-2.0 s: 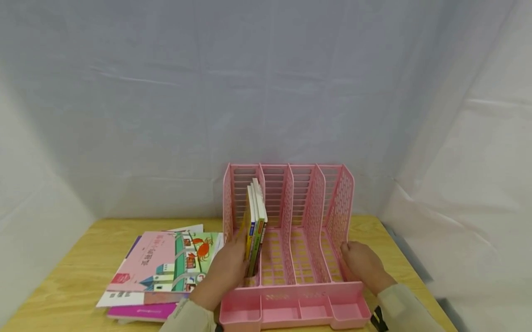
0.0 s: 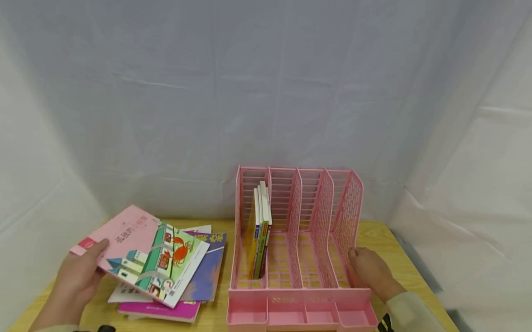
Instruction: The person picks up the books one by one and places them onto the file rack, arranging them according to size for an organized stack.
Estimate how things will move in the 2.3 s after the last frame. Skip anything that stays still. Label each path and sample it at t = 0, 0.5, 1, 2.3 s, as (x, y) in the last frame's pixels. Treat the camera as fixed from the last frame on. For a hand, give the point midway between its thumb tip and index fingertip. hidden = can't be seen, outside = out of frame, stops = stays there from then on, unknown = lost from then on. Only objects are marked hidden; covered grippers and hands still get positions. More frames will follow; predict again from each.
pink picture book with crab and houses: (143, 255) (157, 229) (175, 231) (176, 229)
left hand: (113, 231) (134, 204) (160, 210) (175, 245)

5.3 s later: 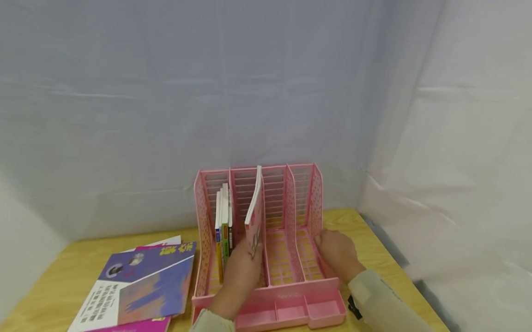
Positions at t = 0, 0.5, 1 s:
pink picture book with crab and houses: (254, 212) (261, 217) (264, 217)

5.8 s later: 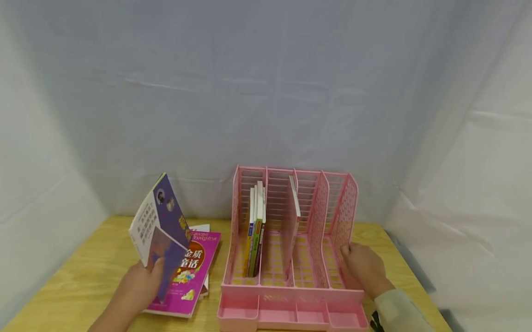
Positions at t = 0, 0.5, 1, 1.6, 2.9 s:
purple and white art book: (161, 234) (162, 232) (164, 232) (170, 233) (173, 224)
left hand: (155, 252) (156, 253) (159, 253) (163, 251) (187, 234)

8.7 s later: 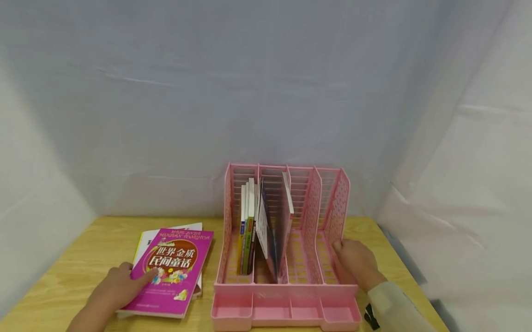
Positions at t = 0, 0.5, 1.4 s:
magenta fairy tale book: (169, 270) (156, 277) hidden
left hand: (140, 264) (127, 274) unknown

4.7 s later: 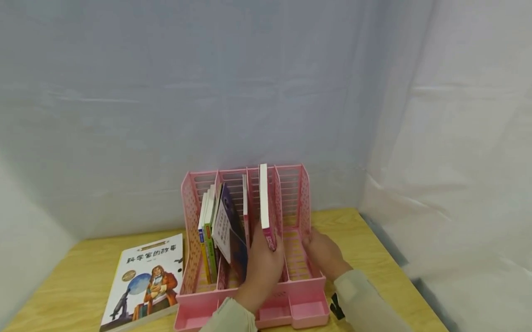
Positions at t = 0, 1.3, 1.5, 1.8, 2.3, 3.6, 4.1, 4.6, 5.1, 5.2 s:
magenta fairy tale book: (266, 208) (280, 215) (280, 215) (279, 213) (280, 214) (278, 222) stops
left hand: (266, 220) (274, 228) (272, 227) (271, 226) (273, 225) (121, 284) (123, 290) unknown
right hand: (297, 231) (295, 233) (299, 240) (298, 241) stops

